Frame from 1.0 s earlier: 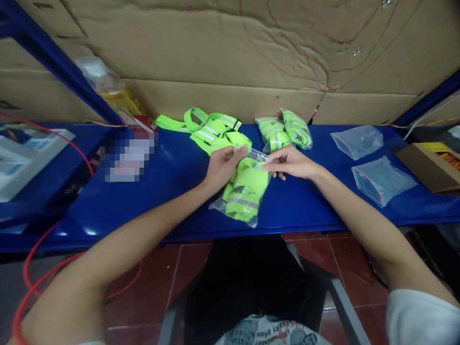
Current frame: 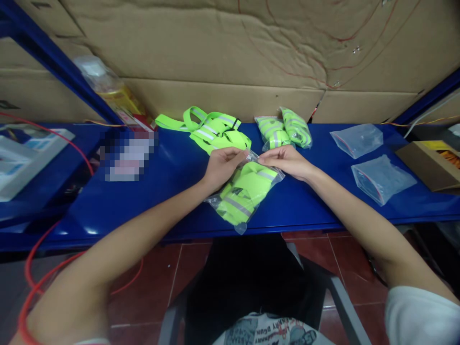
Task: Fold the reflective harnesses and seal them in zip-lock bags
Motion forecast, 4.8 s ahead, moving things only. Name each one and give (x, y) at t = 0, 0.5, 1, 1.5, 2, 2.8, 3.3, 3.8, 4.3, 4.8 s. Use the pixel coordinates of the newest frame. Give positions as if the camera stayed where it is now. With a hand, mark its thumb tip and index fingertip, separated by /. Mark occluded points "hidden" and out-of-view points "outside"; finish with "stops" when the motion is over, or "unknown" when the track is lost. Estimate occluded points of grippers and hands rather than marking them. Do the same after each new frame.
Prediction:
zip-lock bag with folded neon harness: (245, 192) (245, 193) (245, 194) (244, 197) (243, 197) (253, 199) (253, 190) stops
left hand: (252, 151)/(248, 158) (252, 155)/(250, 159) (253, 156)/(252, 159) (257, 161)/(253, 163) (254, 158)/(249, 161) (256, 163)/(246, 168) (252, 156)/(246, 161) (254, 157)/(247, 162) (254, 158)/(249, 160) (255, 159)/(250, 160)
right hand: (256, 166)/(256, 161) (254, 168)/(255, 166) (254, 169)/(255, 164) (252, 171)/(256, 168) (255, 171)/(257, 170) (257, 171)/(258, 171) (261, 160)/(265, 161) (260, 160)/(258, 157) stops

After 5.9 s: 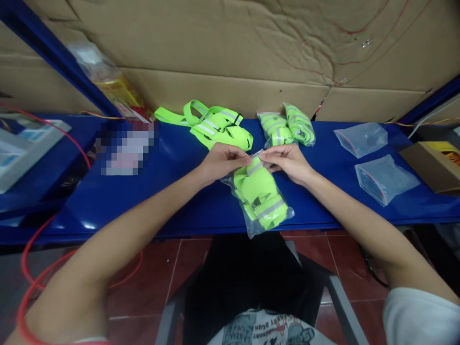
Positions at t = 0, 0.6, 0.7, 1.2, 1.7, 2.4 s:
zip-lock bag with folded neon harness: (259, 194) (264, 192) (264, 184) (260, 175) (254, 143) (283, 114)
left hand: (256, 163)/(252, 163) (257, 161)/(248, 166) (252, 153)/(242, 159) (248, 142)/(233, 156) (213, 118)/(221, 131) (241, 156)/(235, 139)
right hand: (257, 157)/(259, 157) (254, 156)/(254, 160) (255, 158)/(254, 158) (262, 164)/(258, 162) (272, 146)/(277, 148) (283, 127)/(286, 130)

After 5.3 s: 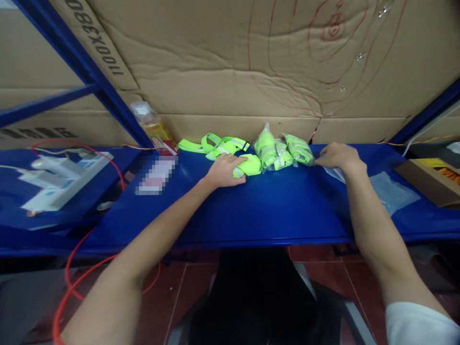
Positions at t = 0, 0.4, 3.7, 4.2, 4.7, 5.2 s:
neon reflective harness with black buckle: (246, 166) (235, 149) (241, 183) (249, 211) (251, 208) (253, 201)
empty clear zip-lock bag: (336, 172) (341, 162) stops
left hand: (244, 175)/(246, 159) (231, 153)/(229, 142) (234, 150)/(235, 147) (257, 179)/(255, 167) (252, 171)/(251, 169) (234, 191)/(244, 177)
right hand: (316, 162)/(321, 158) (257, 175)/(249, 165) (278, 175)/(273, 182) (252, 191)/(244, 173) (270, 175)/(282, 181) (285, 162)/(282, 152)

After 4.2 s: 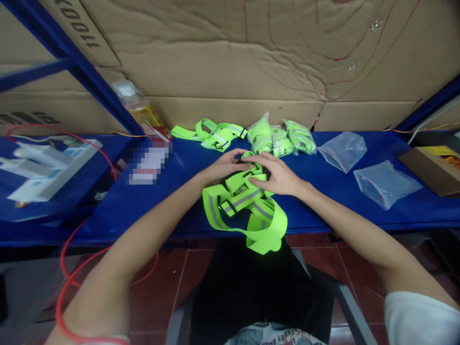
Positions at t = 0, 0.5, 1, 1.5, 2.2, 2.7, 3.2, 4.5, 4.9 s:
neon reflective harness with black buckle: (246, 201) (248, 199) (250, 191) (254, 181) (253, 218) (254, 209) (251, 187) (255, 176) (256, 175)
left hand: (254, 168)/(252, 156) (249, 160)/(249, 158) (230, 181)/(241, 166) (218, 153)/(219, 144) (208, 202)/(219, 190) (213, 196)/(219, 189) unknown
right hand: (249, 181)/(240, 162) (268, 165)/(280, 170) (284, 150)/(281, 140) (291, 162)/(286, 151) (298, 210)/(289, 204) (298, 202)/(294, 195) (303, 159)/(302, 162) (297, 135)/(299, 121) (300, 124)/(301, 123)

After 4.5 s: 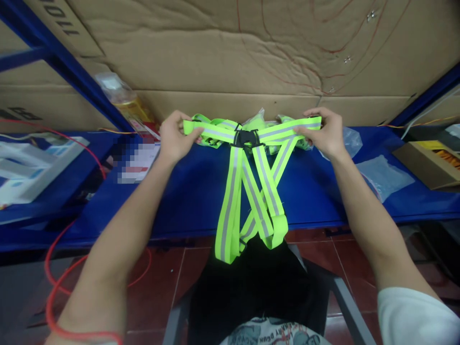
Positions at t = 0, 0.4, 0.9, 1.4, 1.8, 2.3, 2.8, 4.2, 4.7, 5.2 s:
neon reflective harness with black buckle: (250, 172) (251, 172) (251, 174) (252, 179) (250, 175) (248, 186) (254, 193) (253, 198) (253, 199) (252, 194)
left hand: (207, 128)/(192, 122) (205, 122)/(197, 123) (206, 122)/(195, 120) (209, 120)/(202, 125) (187, 108)/(184, 129) (216, 136)/(229, 140) (254, 174)/(259, 147) (238, 172)/(244, 164) (238, 186)/(237, 177) (242, 177)/(235, 169)
right hand: (292, 130)/(295, 116) (295, 119)/(297, 118) (294, 114)/(285, 114) (291, 123)/(280, 119) (301, 112)/(289, 125) (289, 125)/(281, 138) (265, 143)/(262, 138) (254, 179)/(250, 170) (255, 188)/(259, 179) (255, 177)/(258, 170)

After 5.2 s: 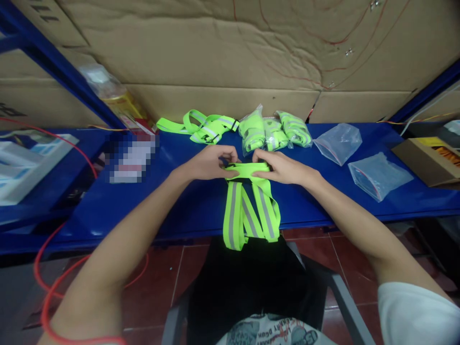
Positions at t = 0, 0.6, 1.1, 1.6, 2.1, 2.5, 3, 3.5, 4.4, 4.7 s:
neon reflective harness with black buckle: (250, 194) (251, 192) (249, 192) (249, 189) (249, 186) (247, 185) (245, 177) (248, 179) (248, 166) (248, 165)
left hand: (240, 176)/(232, 167) (241, 162)/(243, 156) (243, 169)/(243, 165) (243, 172)/(246, 167) (242, 168)/(241, 154) (239, 173)/(238, 173) (240, 170)/(234, 154) (243, 159)/(242, 162) (240, 173)/(238, 153) (240, 170)/(237, 155)
right hand: (253, 175)/(256, 168) (262, 166)/(255, 155) (260, 169)/(258, 165) (261, 170)/(259, 160) (265, 166)/(266, 163) (256, 167)/(260, 156) (252, 170)/(260, 157) (255, 162)/(257, 163) (254, 171)/(255, 151) (254, 169)/(259, 153)

